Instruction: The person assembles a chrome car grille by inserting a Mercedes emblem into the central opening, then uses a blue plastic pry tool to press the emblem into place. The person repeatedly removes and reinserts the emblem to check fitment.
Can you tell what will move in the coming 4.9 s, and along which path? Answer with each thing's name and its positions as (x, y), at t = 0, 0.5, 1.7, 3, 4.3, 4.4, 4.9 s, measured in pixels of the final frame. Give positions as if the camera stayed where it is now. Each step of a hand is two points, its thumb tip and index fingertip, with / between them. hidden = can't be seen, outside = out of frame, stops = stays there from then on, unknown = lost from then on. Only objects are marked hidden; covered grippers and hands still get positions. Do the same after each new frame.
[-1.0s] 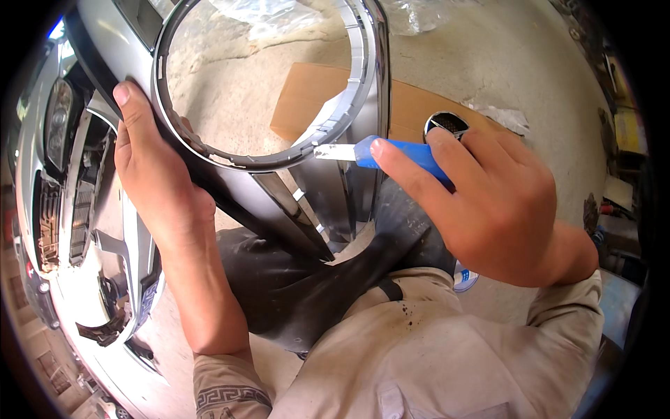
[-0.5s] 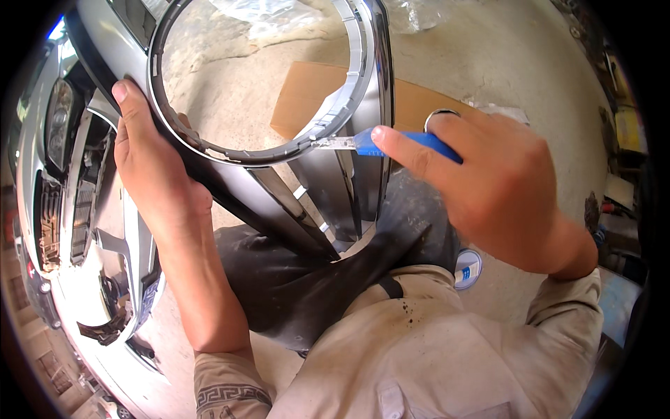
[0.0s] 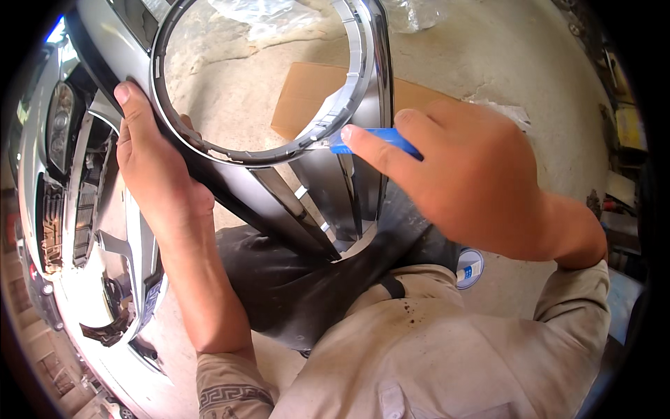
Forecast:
blue-handled blade tool: (366, 142) (422, 92) (346, 164) (366, 154) (347, 144) (337, 148) (377, 136)
right hand: (415, 159)/(367, 138) (451, 121)/(430, 86) (398, 171)/(355, 155) (414, 165)/(380, 143) (402, 154)/(370, 136) (392, 156)/(360, 139) (426, 138)/(391, 117)

